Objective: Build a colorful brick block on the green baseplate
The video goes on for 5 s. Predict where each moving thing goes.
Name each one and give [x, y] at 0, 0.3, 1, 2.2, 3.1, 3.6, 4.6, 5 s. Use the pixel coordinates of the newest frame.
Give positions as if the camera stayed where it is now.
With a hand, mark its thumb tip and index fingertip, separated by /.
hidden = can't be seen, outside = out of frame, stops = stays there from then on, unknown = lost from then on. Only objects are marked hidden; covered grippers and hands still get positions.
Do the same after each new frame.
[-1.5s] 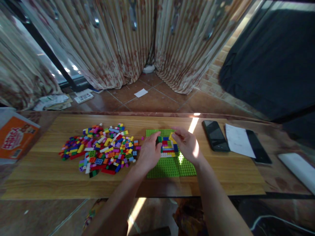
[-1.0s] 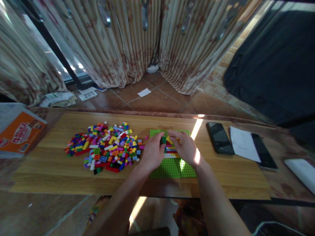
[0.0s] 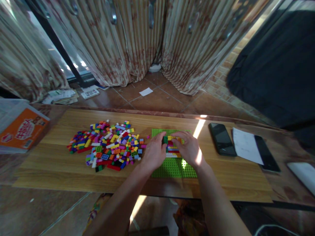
small purple brick: hidden hidden hidden hidden hidden [158, 148] [170, 142] [169, 142]
left hand: [165, 144]/[166, 133] [165, 145]/[168, 133] [168, 148]/[169, 137] [170, 149]/[168, 137] [124, 140]/[126, 140] [158, 146]/[161, 147] [162, 141]/[164, 136] [165, 141]/[165, 137]
right hand: [174, 138]/[170, 137] [173, 139]/[169, 138] [172, 139]/[170, 133] [172, 137]/[170, 133] [178, 131]/[178, 128] [158, 152]/[152, 144] [172, 143]/[168, 141] [172, 142]/[168, 140]

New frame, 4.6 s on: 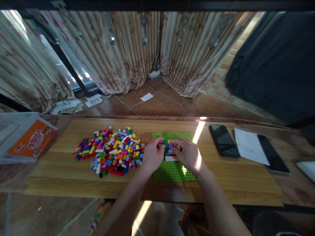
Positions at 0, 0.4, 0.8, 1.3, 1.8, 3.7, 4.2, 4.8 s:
left hand: [162, 145]/[165, 140] [166, 145]/[166, 141] [168, 144]/[165, 141] [167, 144]/[165, 142] [161, 144]/[164, 136] [83, 158]/[86, 150] [86, 155]/[86, 154] [134, 148]/[133, 146]
right hand: [173, 146]/[169, 145] [173, 145]/[169, 143] [174, 145]/[170, 143] [176, 144]/[173, 141] [173, 146]/[170, 138] unknown

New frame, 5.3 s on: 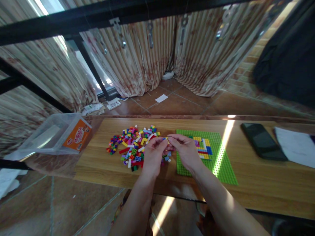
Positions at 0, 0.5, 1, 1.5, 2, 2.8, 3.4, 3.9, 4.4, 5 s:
small yellow brick: [167, 139] [166, 141] [164, 141] [163, 142] [161, 142] [160, 143] [162, 142] [162, 142] hidden hidden
left hand: [169, 140]/[166, 140] [167, 142]/[166, 142] [157, 142]/[157, 139] [164, 142]/[162, 141] [151, 145]/[154, 143] [125, 134]/[127, 131] [126, 136]/[128, 135] [130, 135]/[131, 133] [160, 142]/[162, 136] [165, 142]/[164, 139]
right hand: [168, 139]/[168, 138] [167, 141]/[166, 140] [162, 146]/[158, 143] [161, 141]/[160, 143] [161, 145]/[159, 145] [162, 146]/[159, 147] [164, 145]/[160, 147] [164, 146]/[161, 147] [162, 145]/[161, 138] [164, 142]/[163, 141]

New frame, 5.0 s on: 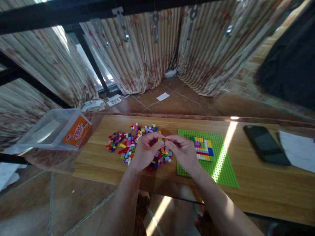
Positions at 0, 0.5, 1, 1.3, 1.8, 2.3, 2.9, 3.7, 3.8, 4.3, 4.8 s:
left hand: [166, 142]/[166, 139] [158, 138]/[158, 133] [165, 143]/[163, 137] [165, 143]/[163, 139] [164, 144]/[162, 140] [164, 142]/[162, 136] [162, 138]/[164, 139] [164, 139]/[165, 138] [163, 138]/[164, 137] [150, 138]/[152, 137] [149, 135]/[152, 132]
right hand: [165, 142]/[164, 141] [161, 147]/[159, 143] [164, 143]/[163, 137] [164, 143]/[163, 139] [163, 144]/[162, 140] [164, 142]/[163, 138] [162, 143]/[161, 138] [166, 140]/[166, 138] [166, 140]/[165, 138] [160, 147]/[155, 145] [166, 143]/[160, 142]

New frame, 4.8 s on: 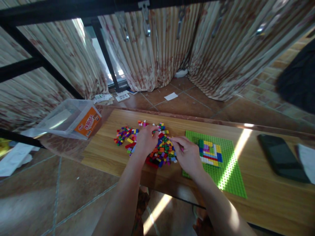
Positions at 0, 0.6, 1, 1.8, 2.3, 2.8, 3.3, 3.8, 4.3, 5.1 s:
small yellow brick: [171, 139] hidden hidden [178, 141] [173, 141] [169, 141] [163, 142] [166, 141] [170, 140] hidden
left hand: [157, 132]/[160, 130] [166, 133]/[166, 132] [176, 136]/[179, 136] [175, 139]/[177, 137] [177, 140]/[178, 140] [152, 138]/[155, 138] [154, 135]/[156, 133] [158, 137]/[159, 135] [156, 135]/[157, 135] [191, 144]/[198, 134]
right hand: [174, 142]/[167, 140] [181, 143]/[175, 141] [182, 139]/[180, 136] [179, 138]/[176, 140] [177, 141]/[176, 143] [168, 144]/[167, 142] [167, 144]/[161, 142] [176, 141]/[172, 140] [176, 143]/[170, 142] [197, 146]/[196, 140]

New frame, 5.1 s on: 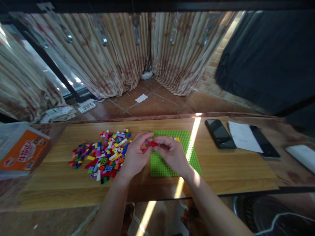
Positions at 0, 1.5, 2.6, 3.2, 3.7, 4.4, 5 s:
red brick: [154, 144] hidden [175, 139] stops
small yellow-green brick: hidden hidden hidden hidden [126, 137] [143, 145] [140, 144]
left hand: [151, 147]/[155, 136] [173, 138]/[173, 131] [162, 134]/[164, 129] [129, 132]/[128, 128] [124, 137]/[128, 133] [141, 144]/[142, 139] [140, 142]/[140, 151]
right hand: [154, 147]/[153, 142] [178, 137]/[175, 135] [185, 130]/[183, 132] [174, 141]/[174, 140] [175, 138]/[173, 136] [143, 145]/[143, 144] [139, 144]/[141, 145]

